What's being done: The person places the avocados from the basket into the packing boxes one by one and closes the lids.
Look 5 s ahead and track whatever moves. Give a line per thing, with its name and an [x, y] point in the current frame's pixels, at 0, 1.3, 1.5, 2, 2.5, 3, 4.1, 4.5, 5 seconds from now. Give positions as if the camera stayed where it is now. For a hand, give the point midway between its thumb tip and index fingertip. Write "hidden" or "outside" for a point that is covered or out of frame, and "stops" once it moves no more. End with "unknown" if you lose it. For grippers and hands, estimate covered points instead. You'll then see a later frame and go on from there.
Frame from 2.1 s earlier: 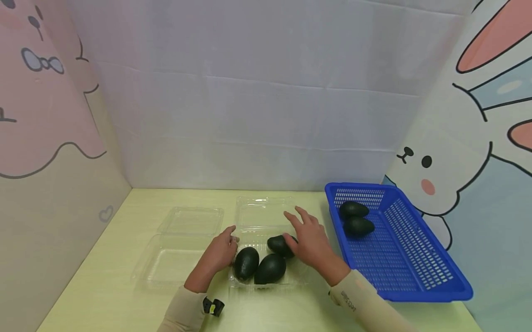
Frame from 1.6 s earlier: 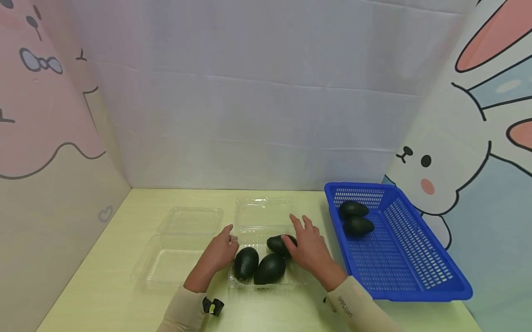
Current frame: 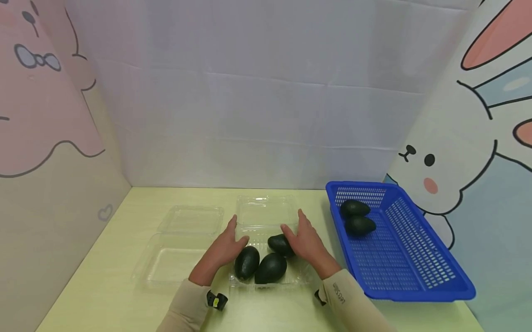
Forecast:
left hand: [238, 226] [235, 221] [235, 221] [233, 218] [237, 220] [235, 221] [237, 239] [238, 250] [245, 259]
right hand: [291, 218] [296, 213] [297, 213] [302, 213] [305, 215] [310, 221] [305, 242] [305, 252] [302, 258]

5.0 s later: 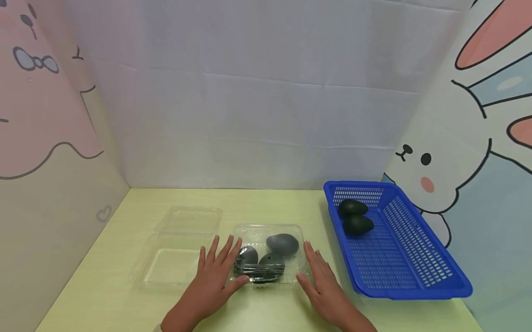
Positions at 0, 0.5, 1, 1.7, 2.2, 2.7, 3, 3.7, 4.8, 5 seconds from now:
left hand: [243, 260] [243, 262] [242, 261] [229, 256] [231, 263] [232, 263] [231, 264] [231, 268] stops

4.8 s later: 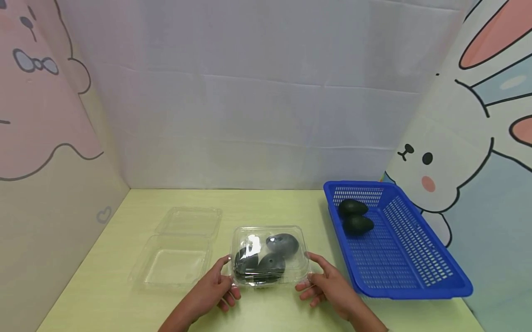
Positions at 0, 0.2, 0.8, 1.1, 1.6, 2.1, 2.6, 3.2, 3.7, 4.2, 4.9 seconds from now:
clear plastic clamshell box: [269, 256] [268, 256] [268, 256] [269, 254] [271, 244] [272, 238] [272, 231] stops
left hand: [230, 268] [229, 268] [229, 266] [231, 263] [235, 253] [235, 245] [236, 238] [228, 238] [191, 228] [141, 237] [137, 252]

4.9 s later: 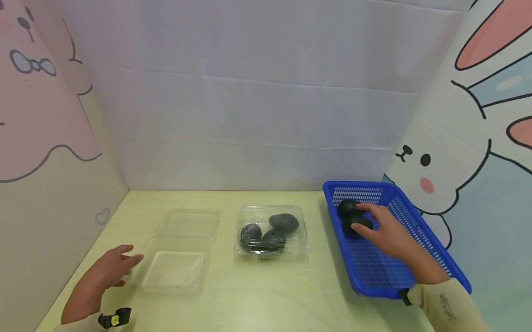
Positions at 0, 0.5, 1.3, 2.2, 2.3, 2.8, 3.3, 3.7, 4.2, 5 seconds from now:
clear plastic clamshell box: [180, 249] [182, 250] [185, 248] [190, 247] [191, 247] [191, 250] stops
dark green avocado: [356, 226] [356, 226] [354, 227] [354, 227] [354, 227] [354, 227] [357, 228] [359, 222] [352, 212] [306, 203]
left hand: [136, 252] [147, 249] [153, 246] [162, 245] [162, 245] stops
right hand: [353, 215] [350, 204] [343, 213] [348, 229] [348, 228] [349, 227] [353, 228] [355, 222] [347, 209] [299, 203]

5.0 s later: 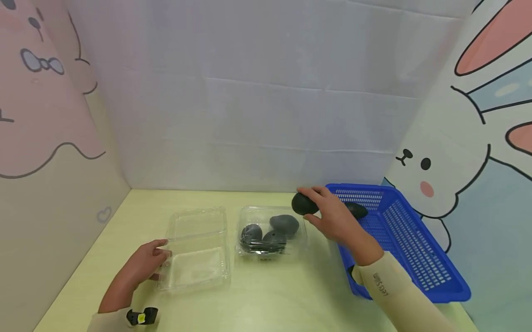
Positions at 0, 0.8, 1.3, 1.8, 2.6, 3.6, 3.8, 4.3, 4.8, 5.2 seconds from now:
dark green avocado: [306, 204] [252, 220] [231, 229] [213, 242] [203, 265] stops
right hand: [299, 204] [246, 224] [225, 232] [208, 245] [197, 268] [198, 271] [197, 269] [208, 252] [242, 220] [266, 208]

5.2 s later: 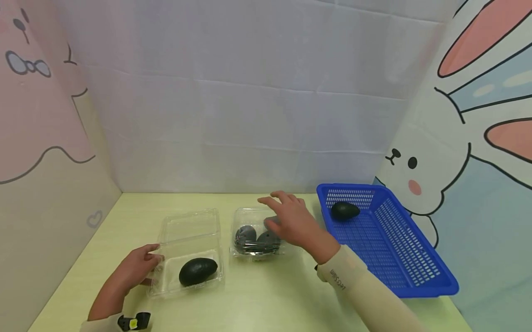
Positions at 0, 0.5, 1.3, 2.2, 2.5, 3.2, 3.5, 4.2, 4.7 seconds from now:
dark green avocado: [344, 211] [344, 211] [340, 211] [340, 210] [340, 211] [341, 213] [342, 213] [337, 197] [299, 191]
right hand: [260, 211] [294, 199] [331, 195] [337, 209] [337, 210] [339, 213] [338, 214] [332, 196] [294, 193]

